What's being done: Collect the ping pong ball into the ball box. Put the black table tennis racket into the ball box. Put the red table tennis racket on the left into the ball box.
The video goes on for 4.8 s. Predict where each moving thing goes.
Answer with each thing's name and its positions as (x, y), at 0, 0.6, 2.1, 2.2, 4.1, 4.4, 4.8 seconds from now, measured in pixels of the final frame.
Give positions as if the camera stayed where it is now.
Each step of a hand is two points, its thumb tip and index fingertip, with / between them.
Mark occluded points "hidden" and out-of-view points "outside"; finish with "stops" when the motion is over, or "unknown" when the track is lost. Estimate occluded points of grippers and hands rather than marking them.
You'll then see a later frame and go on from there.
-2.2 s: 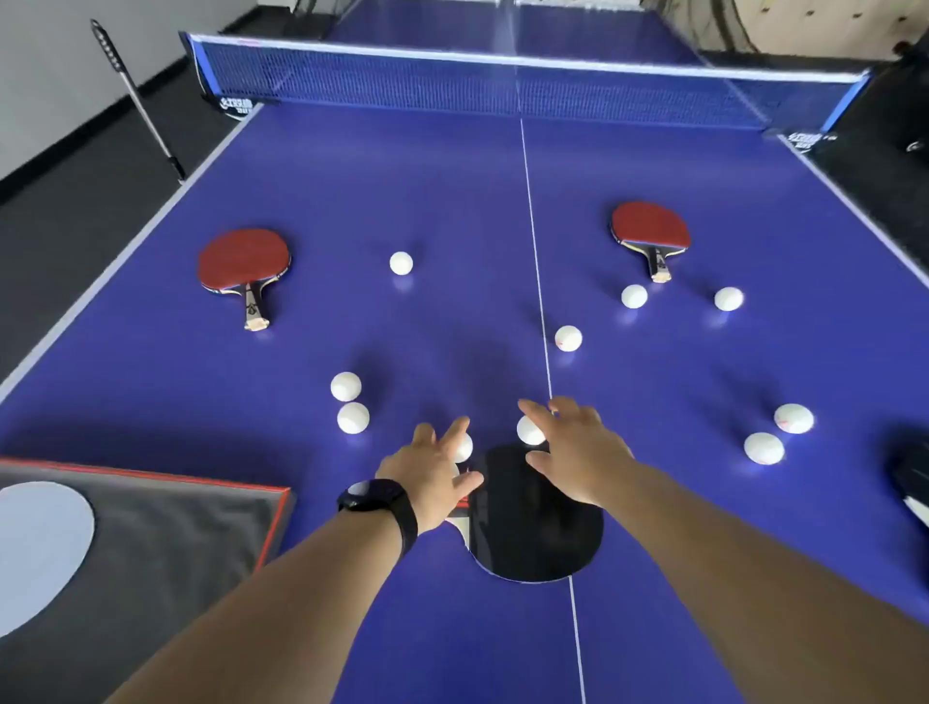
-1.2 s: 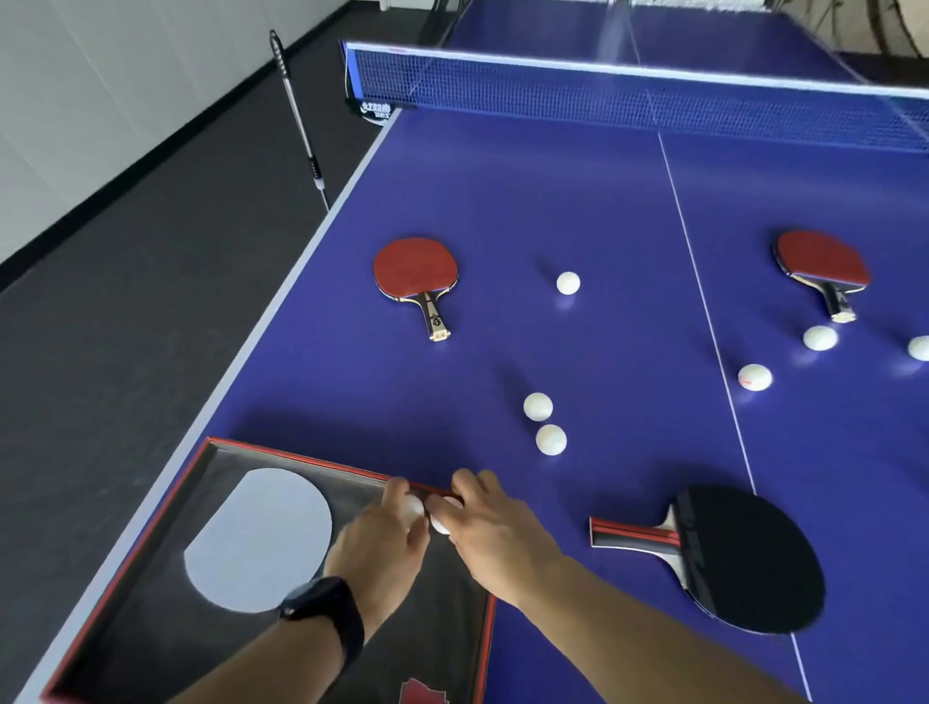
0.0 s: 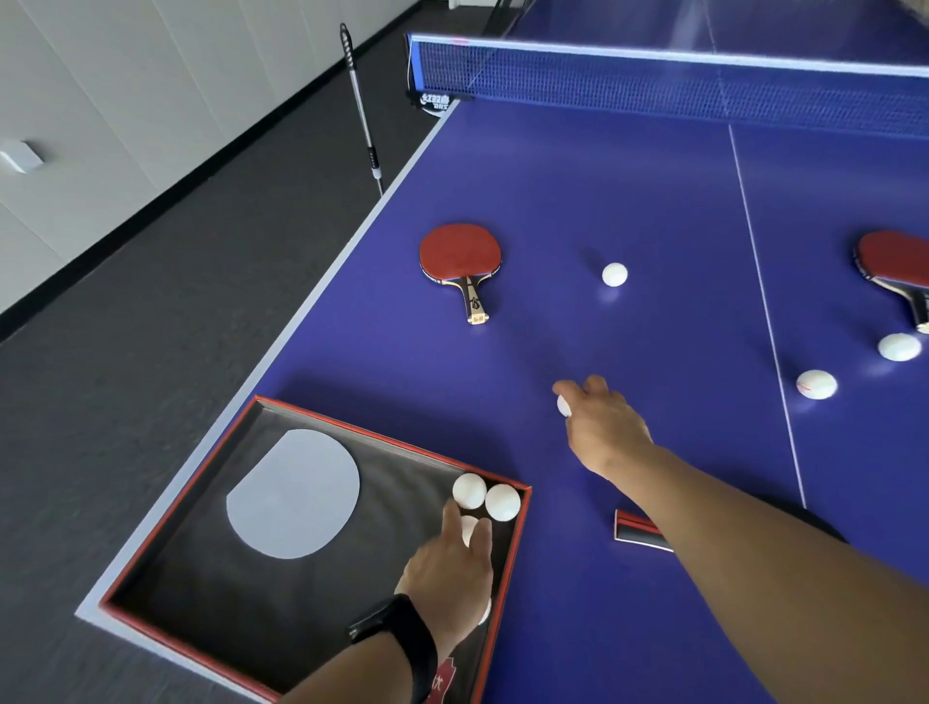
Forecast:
black racket with red-striped handle: (769, 523) (769, 523) (789, 546) (775, 513) (258, 465) stops
white ping pong ball: (469, 491) (469, 491) (494, 538) stops
white ping pong ball: (566, 404) (415, 527) hidden hidden (445, 604) stops
white ping pong ball: (469, 530) hidden (478, 589) (478, 589) (478, 589) hidden hidden
left hand: (461, 552)/(475, 516) (376, 500)/(383, 484) (498, 525)/(496, 502) (492, 523)/(490, 506) unknown
right hand: (581, 422)/(563, 390) (453, 535)/(388, 533) (730, 582)/(694, 554) (697, 548)/(665, 528) unknown

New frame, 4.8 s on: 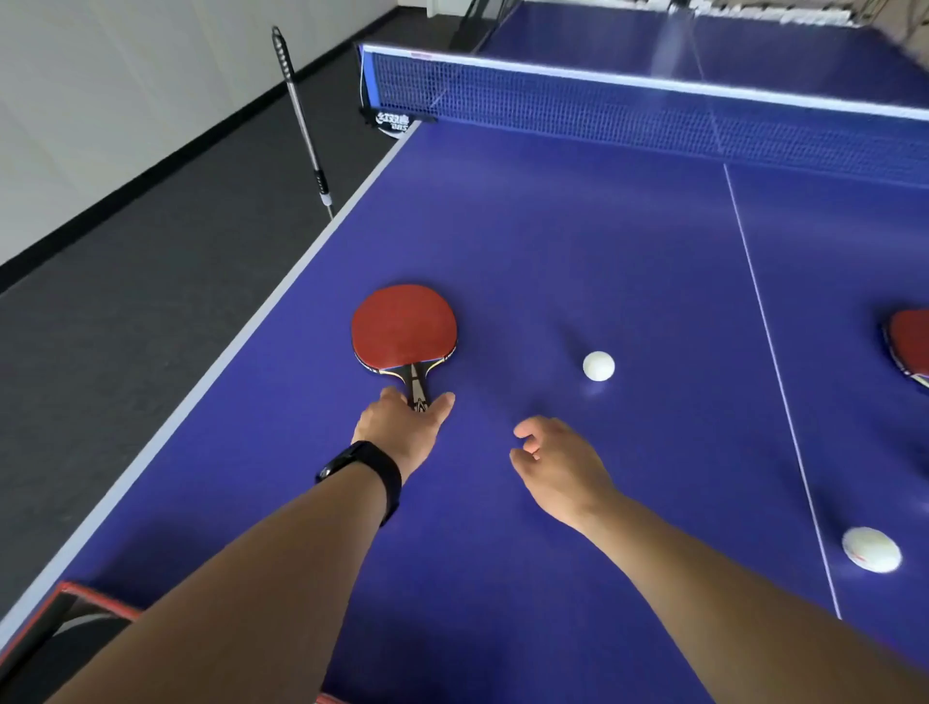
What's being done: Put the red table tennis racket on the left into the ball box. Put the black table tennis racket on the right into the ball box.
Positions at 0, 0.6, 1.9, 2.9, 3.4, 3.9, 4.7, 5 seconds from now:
red racket with dark handle: (405, 335) (301, 417) outside hidden hidden hidden outside outside
black racket with lined rubber: hidden hidden hidden hidden outside outside (711, 688) outside
left hand: (447, 396)/(407, 413) (281, 534)/(250, 555) outside outside outside outside (551, 602)/(558, 613) outside
right hand: (520, 443)/(517, 429) (291, 481)/(265, 488) outside outside outside outside (775, 563)/(746, 498) outside/(227, 637)

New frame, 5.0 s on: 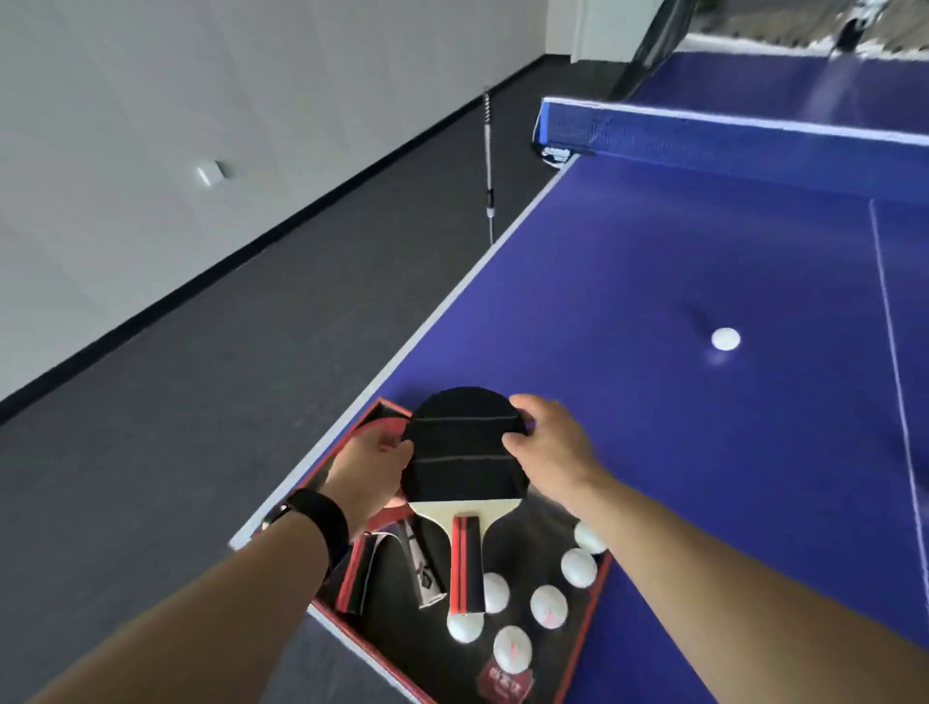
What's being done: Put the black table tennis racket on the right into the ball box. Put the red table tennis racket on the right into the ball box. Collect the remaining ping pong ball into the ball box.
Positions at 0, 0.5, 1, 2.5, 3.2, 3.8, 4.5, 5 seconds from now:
black racket with lined rubber: (464, 464) (376, 473) (389, 470) hidden (377, 513) stops
red racket with short dark handle: hidden hidden hidden outside (555, 349) (349, 456) (396, 455) (396, 455)
left hand: (411, 447)/(417, 454) (333, 467)/(348, 455) (353, 454)/(358, 421) (861, 392)/(837, 367) (486, 339)/(483, 325) (324, 456)/(320, 422) (416, 421)/(418, 380) (842, 388)/(792, 333)
right hand: (510, 431)/(506, 405) (421, 453)/(434, 430) (440, 452)/(454, 429) outside (577, 403)/(565, 394) (402, 469)/(411, 435) (564, 452)/(573, 411) outside

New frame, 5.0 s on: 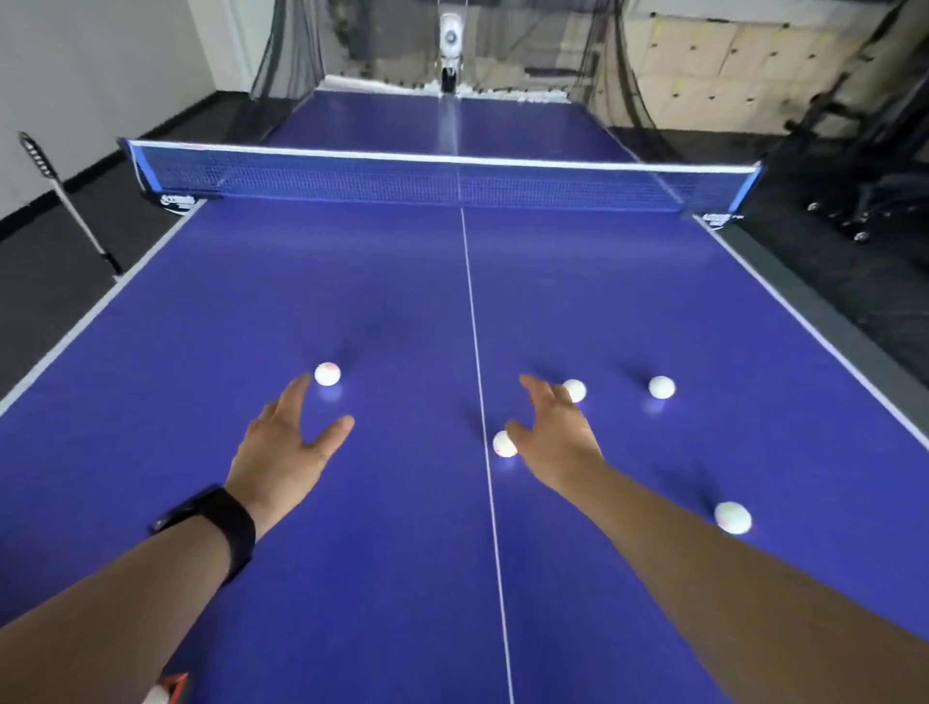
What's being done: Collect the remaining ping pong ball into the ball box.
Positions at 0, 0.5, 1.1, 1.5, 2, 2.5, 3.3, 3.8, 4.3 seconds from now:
white ping pong ball: (573, 390) (573, 390) (575, 392) (484, 387) outside outside hidden hidden hidden
white ping pong ball: (662, 388) (662, 388) (668, 406) (591, 382) (97, 562) outside hidden hidden hidden
white ping pong ball: hidden (709, 556) (709, 556) (709, 556) (709, 556) (709, 556) (709, 556) (709, 556) (730, 576)
left hand: (346, 416)/(307, 372) (566, 447)/(542, 407) (580, 400)/(589, 367) (505, 385)/(480, 376) outside outside (360, 381)/(334, 340) (374, 377)/(376, 377) (757, 593)/(735, 555)
right hand: (518, 418)/(525, 374) (704, 431)/(711, 398) (679, 418)/(659, 397) (587, 380)/(579, 362) (72, 582)/(75, 548) outside (540, 401)/(543, 366) (668, 441)/(666, 411) (741, 538)/(730, 511)

